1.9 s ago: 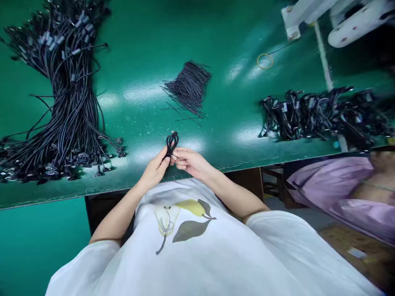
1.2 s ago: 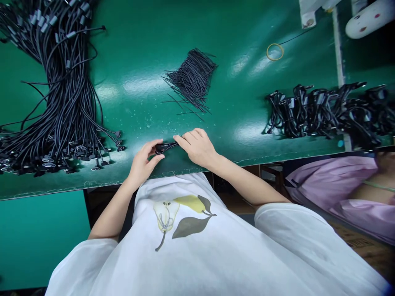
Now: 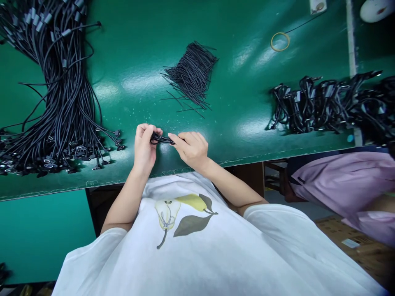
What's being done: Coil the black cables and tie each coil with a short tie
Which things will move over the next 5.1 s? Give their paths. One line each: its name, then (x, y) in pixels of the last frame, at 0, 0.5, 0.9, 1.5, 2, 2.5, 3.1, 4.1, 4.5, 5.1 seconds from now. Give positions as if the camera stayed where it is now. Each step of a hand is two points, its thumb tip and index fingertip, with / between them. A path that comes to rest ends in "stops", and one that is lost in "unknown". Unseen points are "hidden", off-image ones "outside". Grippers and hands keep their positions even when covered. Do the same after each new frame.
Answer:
black cable: (163, 139) (170, 139) (260, 105) (263, 113) stops
black cable: hidden hidden hidden hidden (88, 127) (62, 155) (30, 158) (158, 146) (167, 131) (142, 130)
left hand: (153, 125)/(150, 130) (149, 129)/(155, 126) (121, 142)/(118, 135) (51, 106)/(35, 93) (82, 125)/(86, 123) (26, 128)/(35, 128) outside (145, 159)/(157, 150) (156, 149)/(168, 151) (117, 135)/(125, 128)
right hand: (171, 143)/(168, 134) (178, 143)/(175, 133) (270, 109)/(266, 107) (158, 147)/(154, 147) (135, 137)/(124, 115) (65, 178)/(78, 179) (115, 143)/(120, 152) (168, 141)/(161, 142) (185, 92)/(175, 97) (206, 131)/(200, 125)

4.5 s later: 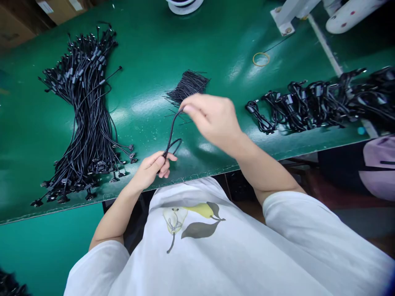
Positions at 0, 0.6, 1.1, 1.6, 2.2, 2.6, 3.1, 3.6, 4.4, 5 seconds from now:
black cable: (172, 140) (151, 142) (156, 143) (156, 146) (161, 155) (164, 151) (172, 161) (181, 167) (185, 167) (188, 172)
left hand: (165, 156)/(174, 158) (131, 148)/(138, 142) (139, 150)/(139, 150) (141, 156)/(144, 147) (155, 151)/(160, 154) (155, 152)/(160, 158) (168, 164)/(170, 175) (180, 170)/(189, 173) (189, 167)/(193, 172) (187, 169)/(187, 179)
right hand: (183, 109)/(176, 113) (207, 139)/(201, 134) (205, 138)/(199, 133) (213, 133)/(207, 127) (184, 172)/(186, 173) (167, 144)/(170, 143) (171, 148)/(172, 153) (172, 131)/(168, 149) (178, 129)/(174, 149) (188, 176)/(189, 166)

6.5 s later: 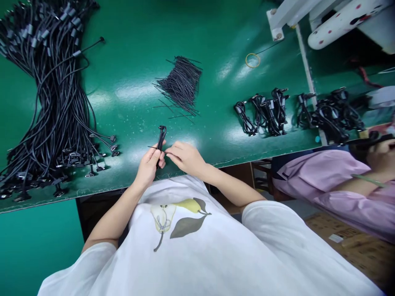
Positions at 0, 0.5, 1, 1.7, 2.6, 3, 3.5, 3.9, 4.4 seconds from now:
black cable: (160, 145) (161, 161) (162, 151) (155, 157) (151, 142) (151, 143) (157, 144) (258, 113) hidden
left hand: (163, 148)/(166, 143) (165, 161)/(160, 165) (161, 151)/(162, 149) (148, 147)/(161, 157) (159, 147)/(160, 139) (149, 146)/(148, 137) (156, 144)/(155, 137) (113, 151)/(100, 141) (85, 136)/(76, 128)
right hand: (167, 155)/(165, 156) (163, 165)/(164, 161) (163, 151)/(166, 154) (160, 152)/(162, 158) (156, 153)/(157, 146) (162, 152)/(154, 141) (168, 155)/(160, 144) (258, 116)/(257, 111) (195, 124)/(190, 119)

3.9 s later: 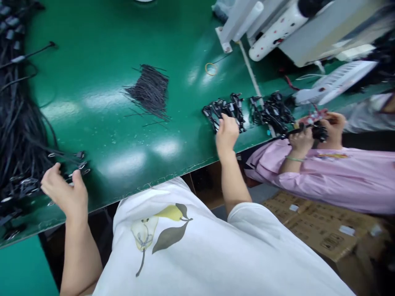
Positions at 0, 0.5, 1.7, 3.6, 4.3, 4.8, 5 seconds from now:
black cable: hidden hidden hidden hidden (77, 192) (108, 158) (92, 161)
left hand: (84, 169)/(65, 160) (44, 157)/(30, 150) (7, 189)/(15, 169) unknown
right hand: (222, 119)/(221, 115) (169, 132)/(164, 126) (21, 169)/outside unknown

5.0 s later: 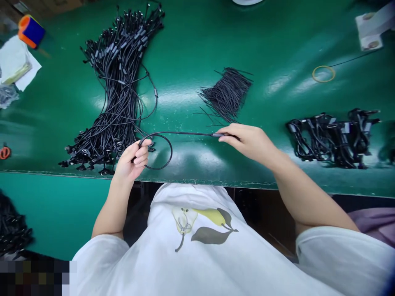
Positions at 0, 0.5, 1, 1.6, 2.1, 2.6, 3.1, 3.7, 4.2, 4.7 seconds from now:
black cable: (164, 141) (154, 133) (180, 153) (190, 157) (195, 167) (200, 173) (203, 170) (191, 172) (196, 178) (195, 148)
left hand: (136, 138)/(145, 141) (117, 134)/(125, 126) (176, 156)/(180, 158) (183, 160)/(181, 172) (200, 173)/(197, 178) (199, 173)/(201, 181) (201, 172)/(202, 176) (196, 173)/(193, 179) (202, 174)/(199, 184) (197, 152)/(196, 157)
right hand: (220, 137)/(214, 134) (222, 144)/(216, 142) (185, 144)/(183, 149) (195, 142)/(191, 143) (200, 132)/(188, 147) (205, 130)/(195, 155) (207, 135)/(194, 152) (197, 170)/(198, 170) (203, 171)/(203, 172) (230, 133)/(231, 135)

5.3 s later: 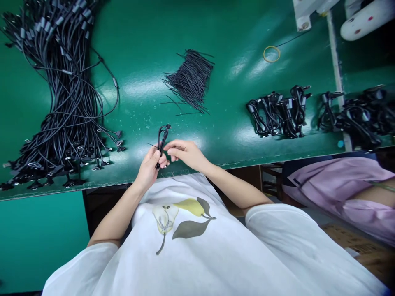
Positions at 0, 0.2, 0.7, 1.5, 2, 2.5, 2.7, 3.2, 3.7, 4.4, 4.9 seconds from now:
black cable: (161, 146) (161, 144) (162, 167) (162, 138) (163, 149) (157, 146) (159, 146) (155, 153) (156, 144) (163, 151) (285, 104)
left hand: (162, 150)/(166, 147) (161, 150)/(164, 148) (171, 163)/(166, 167) (161, 157)/(169, 161) (163, 161)/(169, 165) (161, 157)/(160, 148) (164, 157)/(160, 151) (154, 152)/(154, 143) (149, 142)/(157, 141) (158, 151)/(161, 144) unknown
right hand: (168, 150)/(165, 150) (166, 153)/(166, 156) (168, 163)/(172, 161) (163, 140)/(166, 147) (165, 146)/(167, 152) (161, 150)/(163, 156) (162, 153)/(159, 155) (163, 159)/(160, 156) (167, 151)/(157, 139) (175, 157)/(162, 146) (276, 110)/(282, 99)

